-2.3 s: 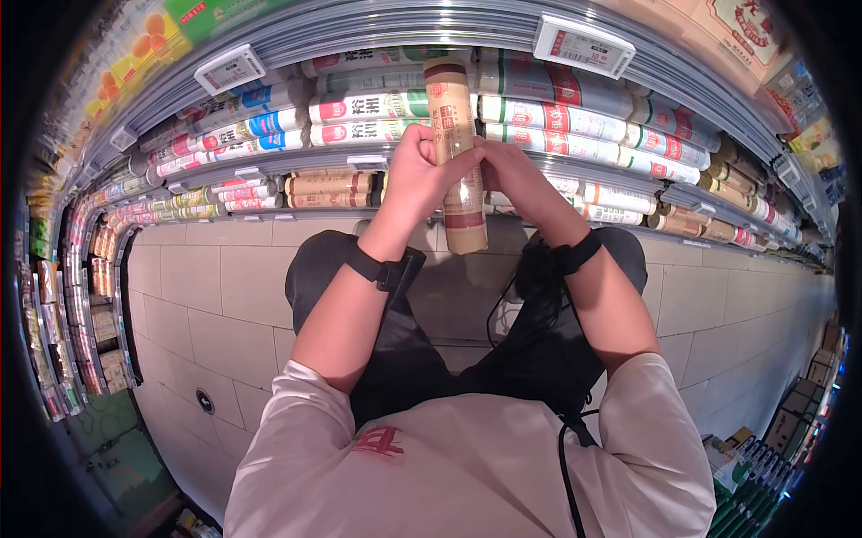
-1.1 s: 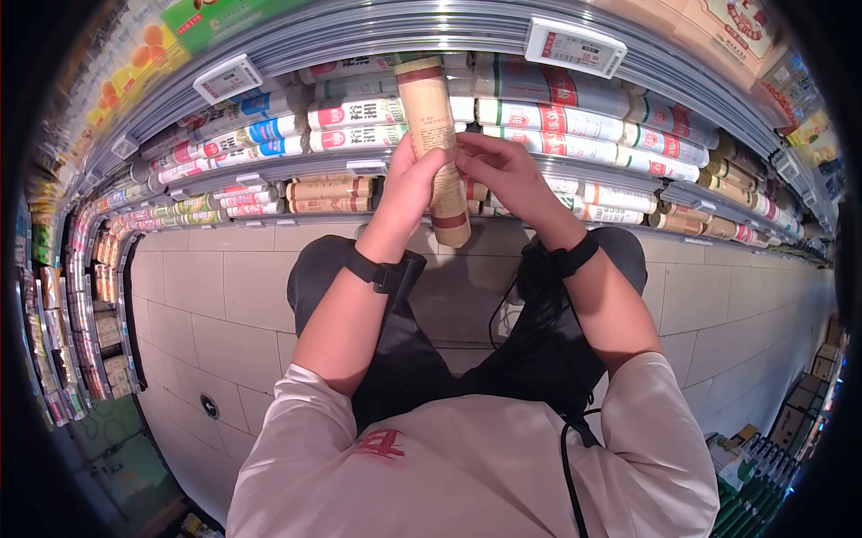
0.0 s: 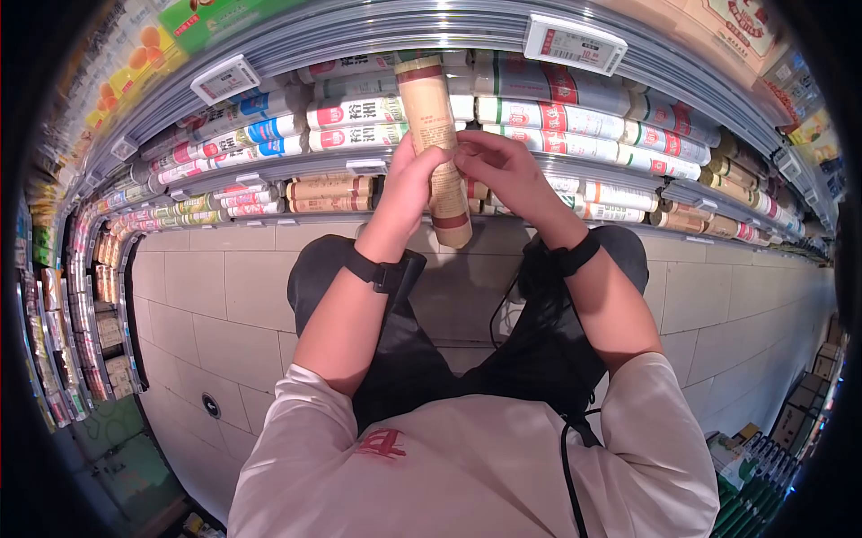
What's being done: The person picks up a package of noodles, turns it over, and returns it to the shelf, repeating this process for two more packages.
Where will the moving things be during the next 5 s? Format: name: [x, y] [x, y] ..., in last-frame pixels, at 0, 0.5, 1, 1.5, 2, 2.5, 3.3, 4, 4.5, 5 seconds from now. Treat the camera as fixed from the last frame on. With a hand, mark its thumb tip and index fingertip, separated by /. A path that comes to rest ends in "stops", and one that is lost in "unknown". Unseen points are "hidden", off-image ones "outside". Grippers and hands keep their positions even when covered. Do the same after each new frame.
tan cylindrical noodle package with red bands: [436, 151] [437, 151] [436, 150] [452, 137] [490, 157] [490, 157] [494, 160] stops
left hand: [444, 152]/[450, 132] [440, 152]/[449, 129] [449, 143]/[453, 132] [486, 170]/[467, 135] [496, 193]/[485, 157] [499, 194]/[484, 153] stops
right hand: [460, 162]/[453, 141] [460, 163]/[453, 142] [460, 163]/[453, 144] [510, 129]/[487, 100] [512, 154]/[468, 127] [519, 138]/[469, 129] [517, 136]/[479, 137] [518, 129]/[486, 141] stops

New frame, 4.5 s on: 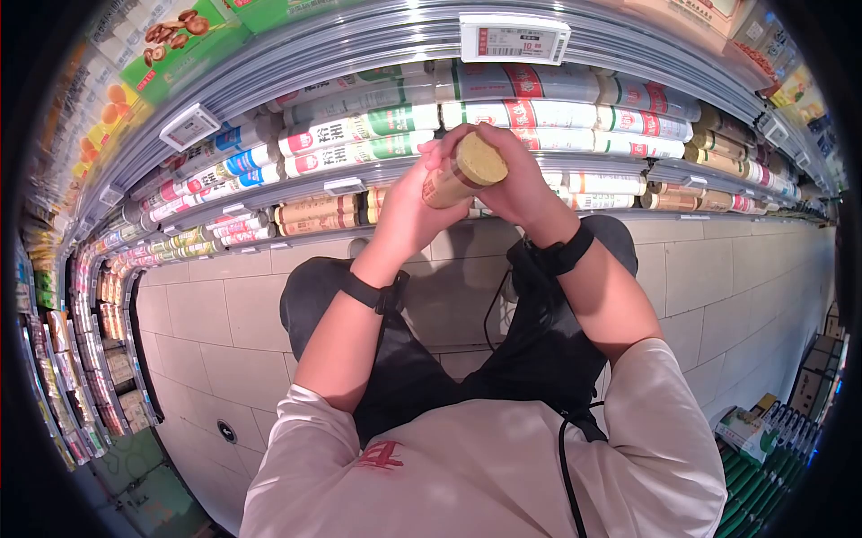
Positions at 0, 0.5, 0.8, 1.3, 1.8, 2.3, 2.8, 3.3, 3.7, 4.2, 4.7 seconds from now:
tan cylindrical noodle package with red bands: [461, 171] [461, 172] [460, 174] [461, 175] [458, 172] [462, 172] [458, 186] [458, 198] [448, 222] [446, 222] [451, 205]
left hand: [467, 204]/[451, 155] [469, 204]/[451, 157] [468, 205]/[452, 157] [469, 205]/[453, 157] [469, 206]/[452, 155] [470, 202]/[452, 165] [469, 211]/[448, 170] [464, 216]/[445, 174] [457, 215]/[448, 185] [454, 213]/[446, 185] [469, 221]/[443, 175]
right hand: [477, 129]/[445, 150] [473, 131]/[443, 152] [473, 134]/[445, 155] [472, 137]/[444, 156] [468, 157]/[439, 151] [478, 146]/[446, 138] [479, 184]/[464, 122] [476, 194]/[460, 169] [530, 150]/[487, 214] [528, 150]/[487, 209] [487, 275]/[435, 167]

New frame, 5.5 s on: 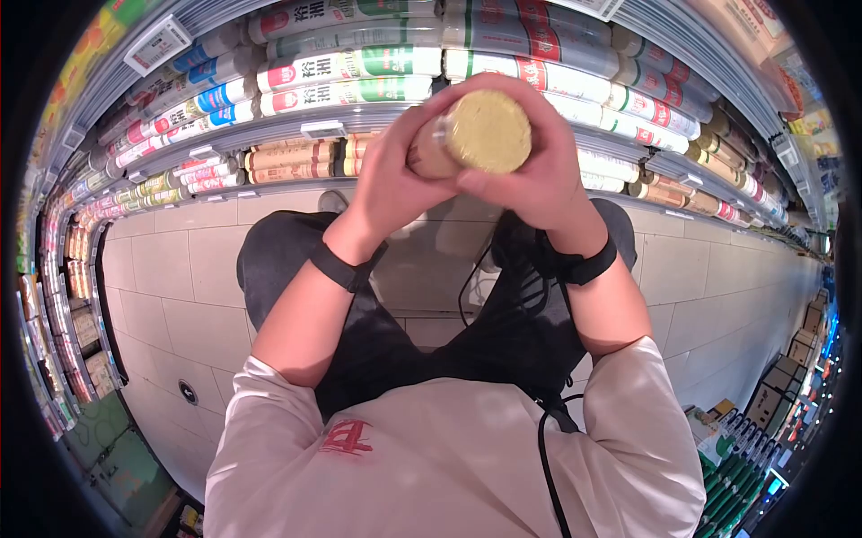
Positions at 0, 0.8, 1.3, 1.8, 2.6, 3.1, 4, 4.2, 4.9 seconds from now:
tan cylindrical noodle package with red bands: [462, 140] [486, 150] [488, 147] [493, 141] [486, 132] [489, 137] [480, 158] [448, 147] [416, 134]
left hand: [475, 173]/[448, 106] [469, 187]/[466, 136] [476, 185]/[475, 139] [482, 201]/[478, 142] [469, 188]/[468, 126] [471, 177]/[470, 125] [476, 200]/[485, 140] [433, 154]/[464, 112] [331, 111]/[440, 105]
right hand: [459, 180]/[455, 91] [554, 48]/[503, 52] [544, 50]/[499, 52] [545, 62]/[486, 48] [476, 167]/[459, 97] [473, 182]/[456, 107] [502, 55]/[464, 52] [478, 72]/[464, 44] [436, 96]/[410, 60]

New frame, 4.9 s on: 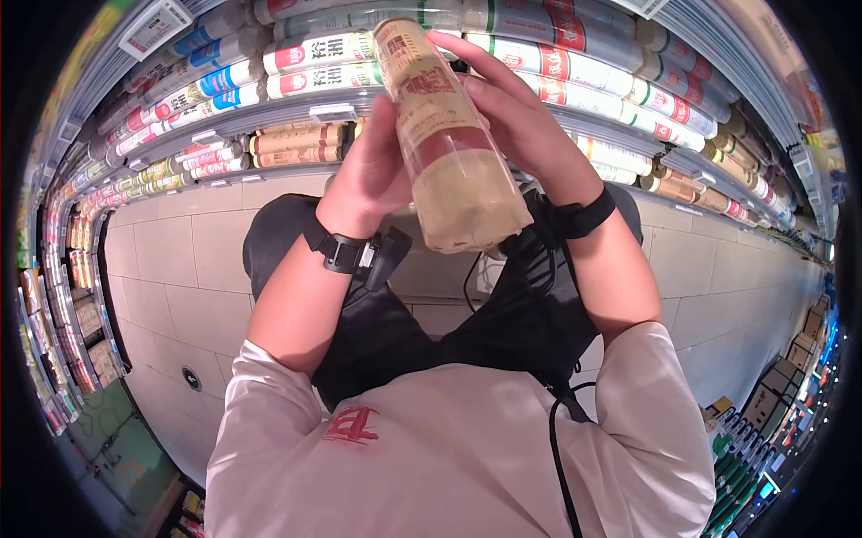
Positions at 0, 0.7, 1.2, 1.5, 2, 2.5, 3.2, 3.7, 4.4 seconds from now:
tan cylindrical noodle package with red bands: [439, 121] [462, 100] [468, 106] [472, 109] stops
left hand: [347, 94]/[466, 91] [478, 140]/[464, 88] stops
right hand: [462, 81]/[432, 42] [513, 118]/[461, 57] [482, 124]/[442, 75] [490, 112]/[444, 76] [502, 105]/[449, 85] [494, 110]/[450, 89] [489, 106]/[453, 90] [488, 116]/[456, 93] [488, 137]/[448, 90]

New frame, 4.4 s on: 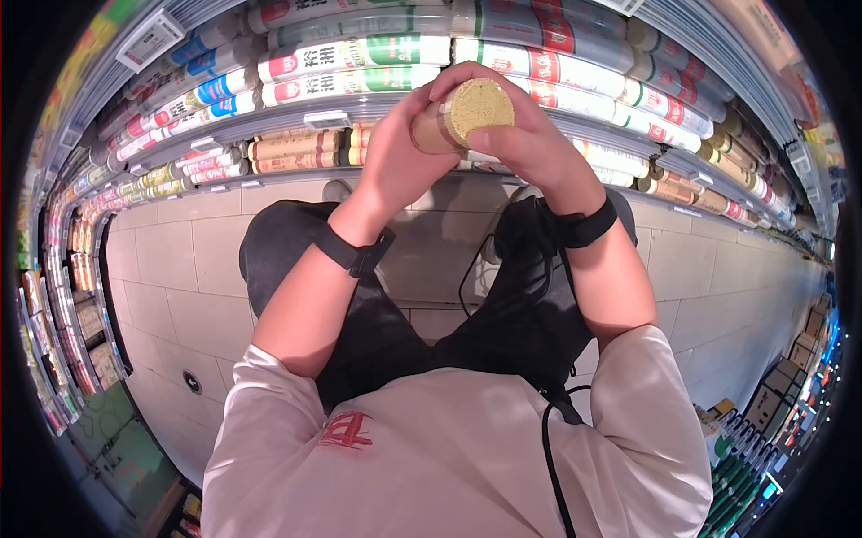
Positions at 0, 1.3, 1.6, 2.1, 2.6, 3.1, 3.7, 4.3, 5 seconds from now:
right hand: [469, 143]/[432, 96] [485, 145]/[432, 88] [481, 142]/[433, 87] [477, 142]/[433, 91] [470, 142]/[433, 91] [490, 143]/[433, 85] [480, 142]/[433, 87] [484, 130]/[434, 86] [462, 134]/[436, 92]

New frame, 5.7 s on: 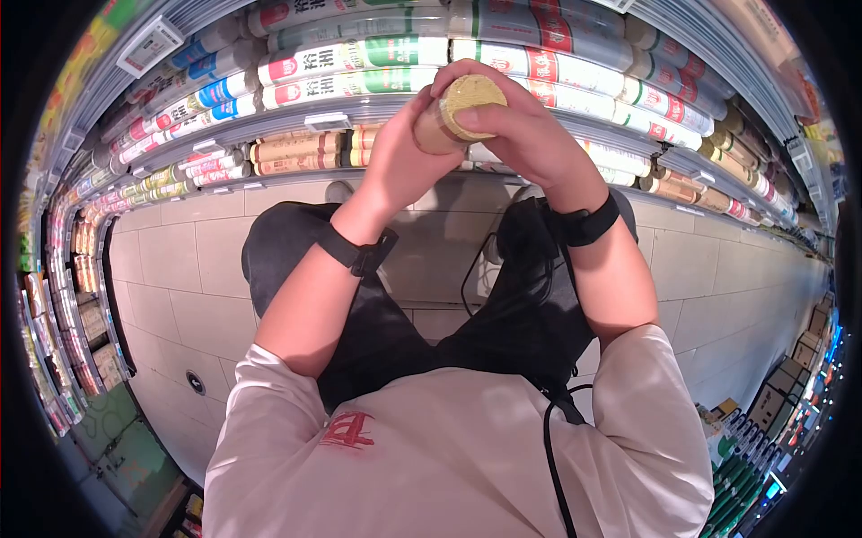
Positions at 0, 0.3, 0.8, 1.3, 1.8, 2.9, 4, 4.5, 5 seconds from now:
right hand: [463, 117]/[432, 90] [458, 106]/[433, 87] [459, 97]/[436, 89] [462, 95]/[436, 91] [475, 83]/[439, 93] [486, 87]/[432, 83] [490, 97]/[431, 81] [476, 96]/[434, 83] [460, 108]/[435, 88]

